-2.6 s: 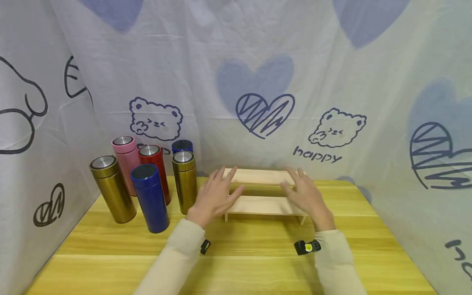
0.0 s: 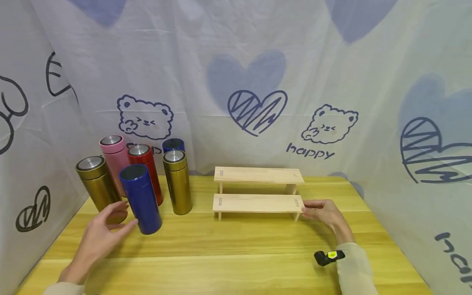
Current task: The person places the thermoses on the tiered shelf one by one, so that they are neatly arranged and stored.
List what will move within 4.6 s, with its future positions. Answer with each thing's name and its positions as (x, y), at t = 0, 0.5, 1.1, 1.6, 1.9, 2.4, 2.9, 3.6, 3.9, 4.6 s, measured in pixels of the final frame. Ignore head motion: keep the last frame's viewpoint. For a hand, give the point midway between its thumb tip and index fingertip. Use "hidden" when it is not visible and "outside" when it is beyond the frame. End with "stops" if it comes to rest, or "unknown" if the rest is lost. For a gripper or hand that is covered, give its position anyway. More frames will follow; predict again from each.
blue thermos: (142, 200) (142, 200) (143, 200) (143, 202) (149, 200) (172, 189) (198, 182) (227, 166) (236, 163) (254, 157)
left hand: (137, 208) (140, 203) (148, 203) (148, 205) (156, 203) (177, 195) (200, 190) (226, 174) (234, 171) (250, 165)

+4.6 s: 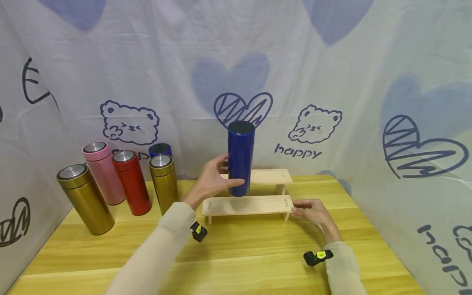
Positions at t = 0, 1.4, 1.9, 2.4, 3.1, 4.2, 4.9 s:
blue thermos: (240, 159) (274, 150) (278, 146) (282, 146) stops
left hand: (238, 167) (270, 156) (275, 152) (278, 153) (279, 153) (267, 154) (251, 168)

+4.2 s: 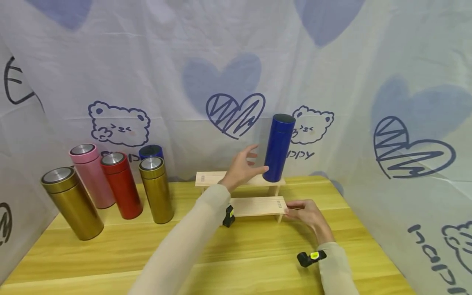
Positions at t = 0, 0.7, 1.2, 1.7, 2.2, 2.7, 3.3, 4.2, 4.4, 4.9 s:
left hand: (260, 155) (244, 169) (230, 181) (208, 189) (192, 195) (175, 207) (158, 209) (155, 201) (157, 199) (159, 197)

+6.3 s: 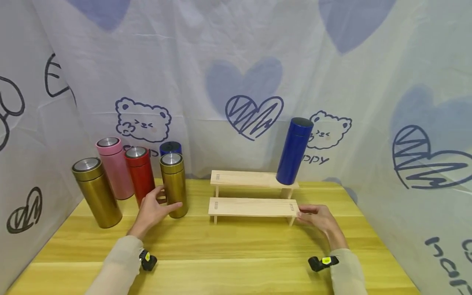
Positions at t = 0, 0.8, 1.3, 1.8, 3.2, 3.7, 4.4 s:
gold thermos: (175, 186) (177, 186) (184, 181) (191, 175) (219, 155) (227, 150) (241, 148)
left hand: (176, 191) (179, 191) (185, 188) (192, 182) (217, 165) (225, 159) (238, 158)

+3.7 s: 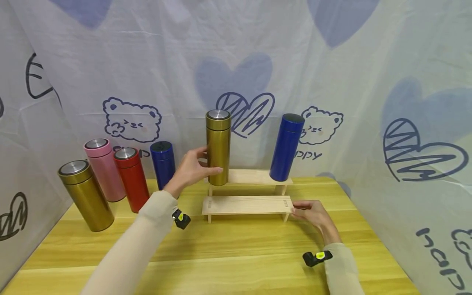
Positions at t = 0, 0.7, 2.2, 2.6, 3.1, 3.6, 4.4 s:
gold thermos: (218, 148) (233, 147) (253, 146) (256, 146) (260, 146) stops
left hand: (217, 157) (230, 156) (249, 155) (252, 154) stops

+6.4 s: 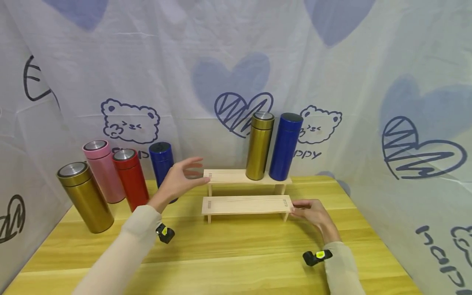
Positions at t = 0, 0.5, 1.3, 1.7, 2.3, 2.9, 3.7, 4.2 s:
left hand: (207, 168) (193, 173) (170, 186) (166, 189) (168, 186) (169, 186) (171, 187) (172, 184)

